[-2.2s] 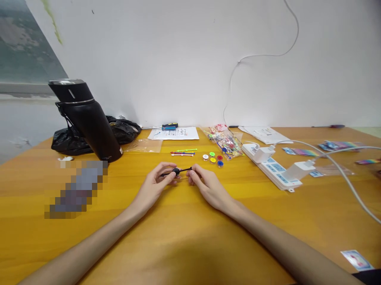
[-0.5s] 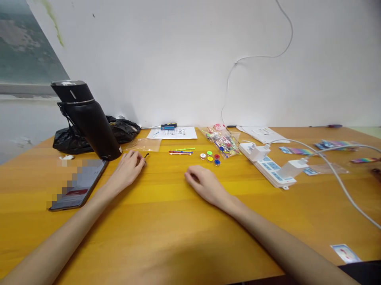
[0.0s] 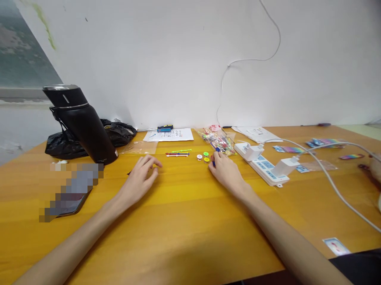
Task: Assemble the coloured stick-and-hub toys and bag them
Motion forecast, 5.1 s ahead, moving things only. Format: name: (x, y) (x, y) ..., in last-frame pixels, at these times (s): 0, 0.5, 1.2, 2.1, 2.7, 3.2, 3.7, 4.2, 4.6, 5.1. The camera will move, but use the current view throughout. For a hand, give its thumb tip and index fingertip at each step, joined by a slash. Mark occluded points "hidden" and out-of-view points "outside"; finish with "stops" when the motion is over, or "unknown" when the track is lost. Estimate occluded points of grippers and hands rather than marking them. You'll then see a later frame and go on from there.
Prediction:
blue hub: (214, 162) (179, 184) (178, 185) (179, 186) (179, 187) (164, 168) (166, 168) (166, 170) (148, 157) hidden
blue stick: (179, 154) (179, 154) (179, 154) (180, 155) (181, 154) (168, 160) (164, 170) (163, 169) (147, 157) (134, 157)
left hand: (158, 168)/(161, 169) (182, 194)/(181, 188) (180, 189)/(182, 186) (181, 190)/(182, 188) (181, 190)/(183, 188) (168, 170)/(166, 165) (170, 172)/(168, 165) (168, 172)/(168, 169) (149, 157)/(152, 154) (135, 159)/(136, 159)
right hand: (213, 161)/(213, 161) (180, 182)/(184, 185) (189, 162)/(184, 155) (190, 162)/(186, 159) (190, 162)/(186, 158) (181, 166)/(177, 165) (176, 170)/(175, 170) (175, 177)/(170, 174) (173, 177)/(169, 177) (174, 180)/(169, 181)

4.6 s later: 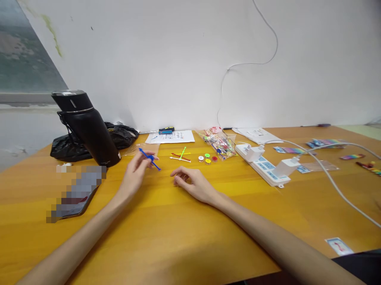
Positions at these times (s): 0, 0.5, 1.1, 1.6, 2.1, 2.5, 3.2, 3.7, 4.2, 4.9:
blue hub: (151, 158) hidden hidden hidden (133, 167) stops
blue stick: (150, 158) (137, 159) (137, 159) (135, 162) (132, 167) stops
white hub: (201, 158) (201, 158) (201, 158) (187, 168) (171, 179) (172, 179) (170, 174) (171, 176) (170, 177) (146, 156)
white stick: (180, 159) (180, 159) (180, 159) (180, 159) (180, 159) (178, 163) (173, 169) (175, 176) (170, 179) (147, 157)
left hand: (151, 159)/(154, 155) (138, 161)/(139, 161) (138, 162)/(136, 164) (143, 158)/(145, 156) (176, 183)/(176, 177) (175, 182)/(176, 177) (173, 176)/(171, 170) (176, 179)/(175, 174) (175, 178)/(176, 177) (149, 155)/(150, 151)
right hand: (176, 179)/(172, 178) (176, 181)/(172, 182) (182, 175)/(176, 176) (199, 163)/(195, 163) (176, 179)/(176, 180) (187, 170)/(183, 166) (180, 170)/(179, 171) (175, 179)/(176, 177) (173, 179)/(176, 178) (174, 184)/(173, 185)

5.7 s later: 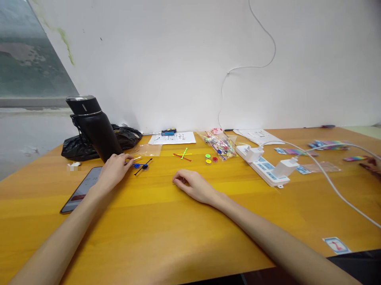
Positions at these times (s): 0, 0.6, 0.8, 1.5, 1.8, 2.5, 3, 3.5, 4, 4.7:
white hub: (138, 159) (130, 162) stops
red hub: (215, 159) (198, 166) (192, 169) (174, 177) (176, 178) (168, 170) (168, 171) (172, 174) stops
red stick: (182, 158) (182, 158) (182, 158) (182, 158) (182, 157) (178, 170) (175, 167) (170, 174) stops
left hand: (134, 160)/(134, 159) (164, 177)/(170, 180) (163, 177)/(170, 179) (177, 181)/(178, 176) (178, 182)/(179, 177) (171, 170)/(172, 167) (173, 173)/(174, 166) (176, 178)/(179, 169) stops
right hand: (177, 181)/(175, 183) (214, 158)/(212, 156) (213, 157)/(211, 158) (180, 173)/(176, 170) (187, 171)/(184, 164) (184, 173)/(184, 171) (180, 170)/(180, 171) (174, 177)/(176, 178) (174, 177)/(176, 178) (175, 177)/(178, 175)

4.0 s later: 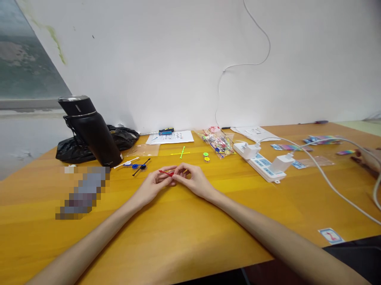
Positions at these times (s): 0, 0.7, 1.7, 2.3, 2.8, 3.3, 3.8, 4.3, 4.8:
red hub: (171, 174) (172, 173) (172, 173) (172, 172) (175, 177) (175, 180) (165, 171) (133, 157) hidden
red stick: (168, 173) (169, 173) (170, 172) (171, 171) (172, 176) (172, 179) (165, 170) (133, 156) (129, 170)
left hand: (175, 178)/(178, 168) (173, 175)/(177, 168) (174, 177)/(179, 172) (174, 177)/(179, 171) (176, 182)/(183, 176) (177, 183)/(183, 180) (166, 167)/(172, 166) (137, 154)/(136, 159) (135, 170)/(130, 174)
right hand: (172, 176)/(174, 177) (173, 176)/(176, 174) (173, 176)/(176, 175) (173, 176)/(174, 167) (173, 184)/(168, 176) (174, 187)/(174, 184) (173, 182)/(168, 172) (174, 182)/(169, 179) (173, 182)/(169, 181)

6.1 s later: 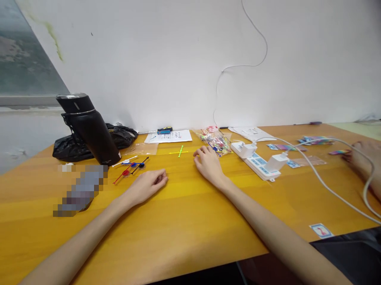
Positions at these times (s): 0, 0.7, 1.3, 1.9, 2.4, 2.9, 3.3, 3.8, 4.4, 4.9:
yellow hub: (185, 167) (166, 175) (166, 176) (168, 173) (169, 171) (170, 169) (169, 170) (170, 172) (173, 180) (165, 165)
yellow stick: (179, 153) (179, 153) (180, 167) (180, 166) (176, 164) (169, 168) (166, 170) (167, 172) (170, 180) (164, 165)
left hand: (168, 179)/(163, 184) (172, 179)/(173, 181) (172, 179)/(174, 181) (168, 172)/(173, 173) (173, 173)/(172, 168) (171, 173)/(171, 167) (172, 173)/(174, 166) (172, 174)/(174, 169) (176, 183)/(176, 178) (166, 167)/(165, 162)
right hand: (198, 157)/(195, 158) (176, 172)/(175, 172) (185, 163)/(183, 160) (183, 164)/(183, 165) (177, 164)/(177, 163) (175, 172)/(174, 172) (175, 173)/(174, 173) (173, 175)/(174, 165) (175, 184)/(176, 181) (175, 173)/(174, 177)

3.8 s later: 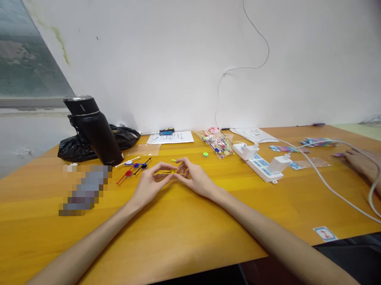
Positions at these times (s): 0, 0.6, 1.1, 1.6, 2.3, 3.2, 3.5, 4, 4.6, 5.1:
yellow hub: (172, 173) (175, 180) (167, 166) (176, 161) (172, 173) (151, 170) (149, 171) (147, 173) (144, 175) (144, 175)
yellow stick: (169, 173) (172, 180) (167, 166) (176, 162) (172, 176) (154, 167) (152, 168) (148, 172) (143, 177) (143, 177)
green hub: (205, 154) (205, 154) (205, 154) (205, 154) (205, 154) (205, 154) (205, 154) (191, 164) (170, 179) (170, 179)
left hand: (174, 174)/(176, 170) (178, 184)/(178, 179) (169, 168)/(167, 163) (174, 172)/(174, 160) (172, 171)/(171, 168) (154, 171)/(156, 172) (148, 171)/(149, 174) (157, 169)/(158, 172) (176, 182)/(179, 173) (175, 180)/(178, 174)
right hand: (175, 176)/(176, 166) (177, 185)/(178, 182) (177, 174)/(176, 178) (174, 175)/(177, 184) (171, 186)/(176, 192) (171, 187)/(172, 193) (171, 186)/(173, 193) (204, 156)/(199, 152) (175, 179)/(172, 172) (186, 168)/(184, 165)

